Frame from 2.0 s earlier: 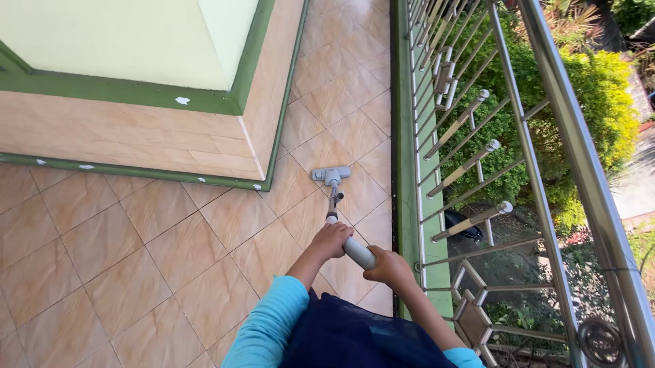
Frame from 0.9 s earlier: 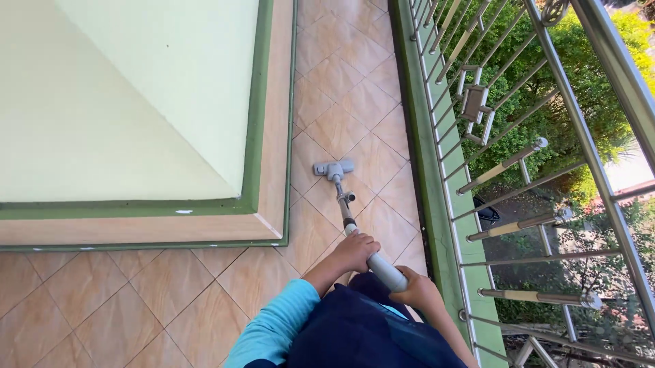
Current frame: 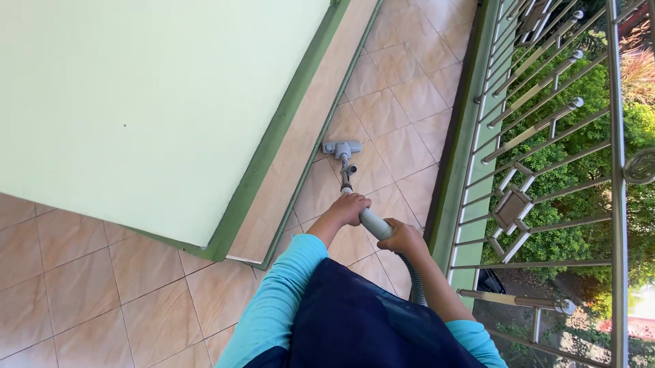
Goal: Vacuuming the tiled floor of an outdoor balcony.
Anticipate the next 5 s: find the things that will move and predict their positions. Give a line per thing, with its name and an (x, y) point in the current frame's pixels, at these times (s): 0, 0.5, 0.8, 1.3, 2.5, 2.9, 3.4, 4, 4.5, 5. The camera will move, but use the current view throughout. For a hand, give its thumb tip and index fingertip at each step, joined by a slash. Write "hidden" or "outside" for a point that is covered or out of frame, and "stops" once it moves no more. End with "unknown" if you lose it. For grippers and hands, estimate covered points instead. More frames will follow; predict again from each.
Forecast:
grey vacuum wand with floor nozzle: (346, 182) (378, 192) (384, 162) (382, 102) (425, 115) (441, 129) (440, 129) (431, 82) (429, 40) (427, 17)
left hand: (356, 219)/(366, 210) (389, 247)/(400, 237) (391, 215)/(400, 208) (380, 148)/(390, 145) (423, 158)/(436, 152) (436, 171)/(449, 169) (436, 173)/(447, 172) (430, 125)/(438, 124) (428, 79)/(436, 79) (427, 54)/(433, 51)
right hand: (379, 246)/(385, 222) (410, 281)/(419, 267) (407, 242)/(417, 232) (392, 162)/(403, 158) (438, 181)/(453, 178) (450, 193)/(465, 189) (462, 190)/(471, 184) (456, 131)/(460, 131) (447, 80)/(452, 82) (448, 49)/(453, 47)

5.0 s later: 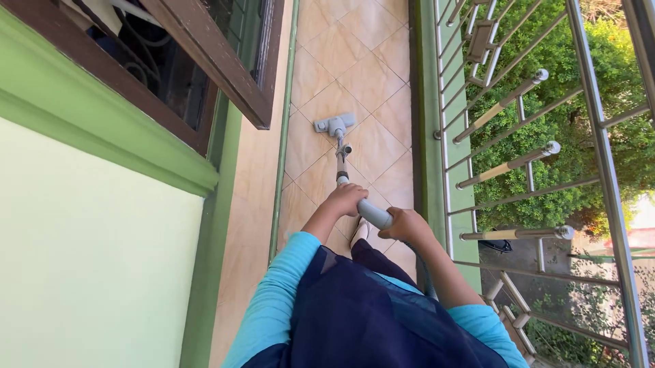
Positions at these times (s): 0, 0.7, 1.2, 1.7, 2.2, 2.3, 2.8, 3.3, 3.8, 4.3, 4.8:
grey vacuum wand with floor nozzle: (342, 167) (345, 118) (369, 120) (409, 114) (413, 119) (417, 124) (406, 137) (398, 210) (394, 206) (396, 255) (385, 285)
left hand: (357, 208)/(364, 200) (362, 163)/(368, 152) (390, 169)/(399, 160) (416, 166)/(430, 160) (415, 170)/(427, 166) (421, 178)/(434, 173) (400, 185)/(411, 185) (390, 275)/(403, 268) (381, 264)/(392, 258) (392, 321)/(403, 312) (390, 348)/(400, 338)
right hand: (381, 236)/(387, 217) (393, 178)/(395, 167) (425, 184)/(429, 171) (442, 184)/(452, 173) (439, 195)/(450, 186) (446, 204)/(457, 193) (418, 212)/(429, 204) (406, 318)/(422, 303) (397, 303)/(410, 292) outside/(434, 350) outside

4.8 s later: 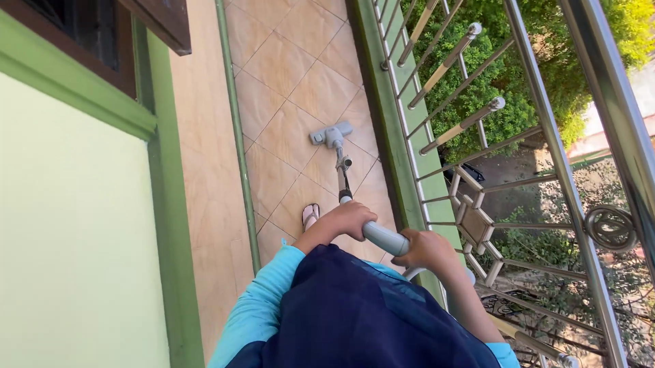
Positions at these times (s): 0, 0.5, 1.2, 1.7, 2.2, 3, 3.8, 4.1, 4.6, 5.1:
grey vacuum wand with floor nozzle: (343, 182) (316, 179) (279, 127) (264, 127) (256, 111) (297, 129) (351, 184) (353, 194) (390, 221) (377, 204)
left hand: (361, 239)/(367, 228) (338, 231)/(346, 221) (312, 167)/(316, 152) (297, 174)/(300, 163) (286, 160)/(292, 150) (322, 179)/(326, 172) (375, 246)/(386, 231) (370, 253)/(389, 233) (403, 285)/(415, 271) (382, 256)/(392, 245)
right hand: (395, 264)/(401, 244) (373, 257)/(379, 234) (332, 190)/(340, 177) (326, 189)/(330, 172) (307, 173)/(315, 161) (344, 202)/(357, 189) (378, 248)/(395, 242) (377, 260)/(393, 259) (417, 302)/(430, 301) (396, 272)/(412, 271)

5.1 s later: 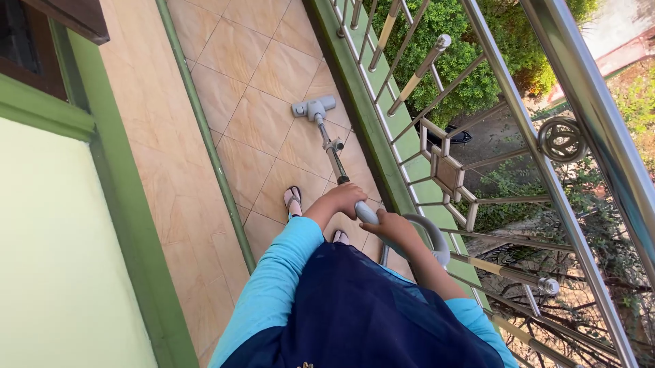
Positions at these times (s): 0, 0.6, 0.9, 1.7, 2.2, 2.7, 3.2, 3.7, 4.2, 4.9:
grey vacuum wand with floor nozzle: (337, 166) (306, 190) (287, 184) (267, 219) (300, 284) (322, 314) (342, 290) (392, 334) (391, 313) (418, 361)
left hand: (353, 217)/(360, 205) (345, 241)/(345, 224) (321, 231)/(322, 216) (314, 252)/(311, 234) (351, 335)/(347, 313) (363, 360)/(371, 341) (372, 334)/(377, 316) outside (411, 342)/(416, 329) outside
right hand: (362, 227)/(380, 224) (349, 244)/(367, 238) (325, 237)/(343, 229) (314, 267)/(333, 253) (356, 356)/(373, 340) outside outside/(398, 365) outside outside outside

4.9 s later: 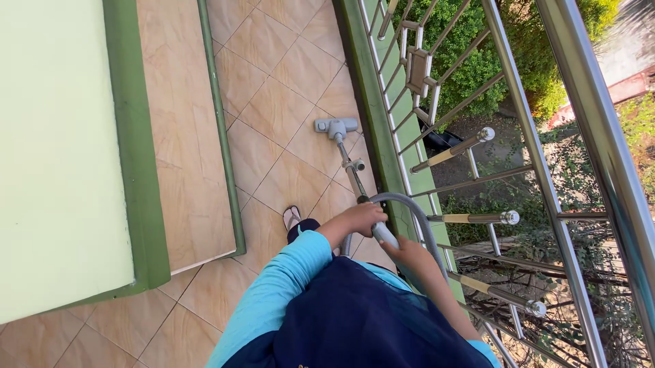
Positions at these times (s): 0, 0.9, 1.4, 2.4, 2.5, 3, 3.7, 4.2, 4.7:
grey vacuum wand with floor nozzle: (355, 181) (306, 168) (285, 155) (243, 122) (251, 130) (276, 153) (319, 206) (328, 208) (342, 230)
left hand: (372, 234)/(380, 225) (332, 216)/(340, 206) (316, 202)/(323, 192) (274, 164)/(278, 152) (283, 175)/(288, 164) (307, 201)/(312, 194) (335, 265)/(347, 260) (335, 265)/(346, 260) (341, 287)/(357, 284)
right hand: (381, 243)/(398, 251) (342, 222)/(362, 227) (324, 203)/(340, 201) (275, 168)/(296, 170) (285, 180)/(308, 182) (307, 203)/(325, 213) (344, 281)/(361, 293) (341, 284)/(355, 294) (349, 312)/(360, 324)

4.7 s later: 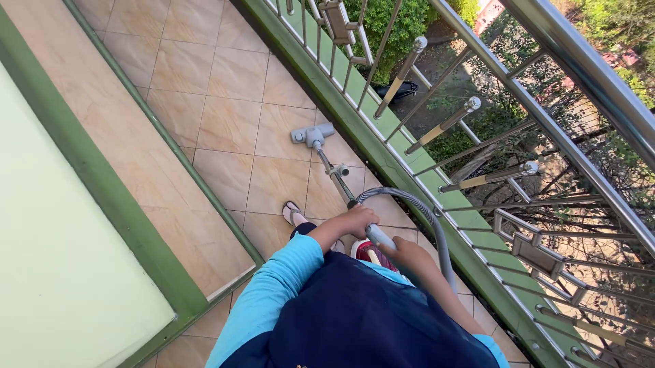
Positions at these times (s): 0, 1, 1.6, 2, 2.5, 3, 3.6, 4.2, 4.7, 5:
grey vacuum wand with floor nozzle: (341, 186) (341, 187) (331, 210) (302, 195) (297, 227) (254, 226) (270, 290) (271, 300) (304, 306) (293, 261)
left hand: (365, 237)/(376, 227) (356, 233)/(366, 225) (358, 255)/(369, 244) (324, 234)/(333, 225) (339, 258)/(347, 244) (291, 256)/(295, 246) (307, 330)/(317, 312) (312, 345)/(316, 326) (333, 364)/(352, 349) (317, 295)/(330, 280)
right hand: (380, 246)/(394, 253) (371, 246)/(384, 248) (380, 262)/(394, 259) (338, 246)/(352, 241) (359, 265)/(375, 258) (296, 275)/(314, 265) (319, 353)/(336, 339) outside/(335, 357) outside (322, 335)/(343, 326)

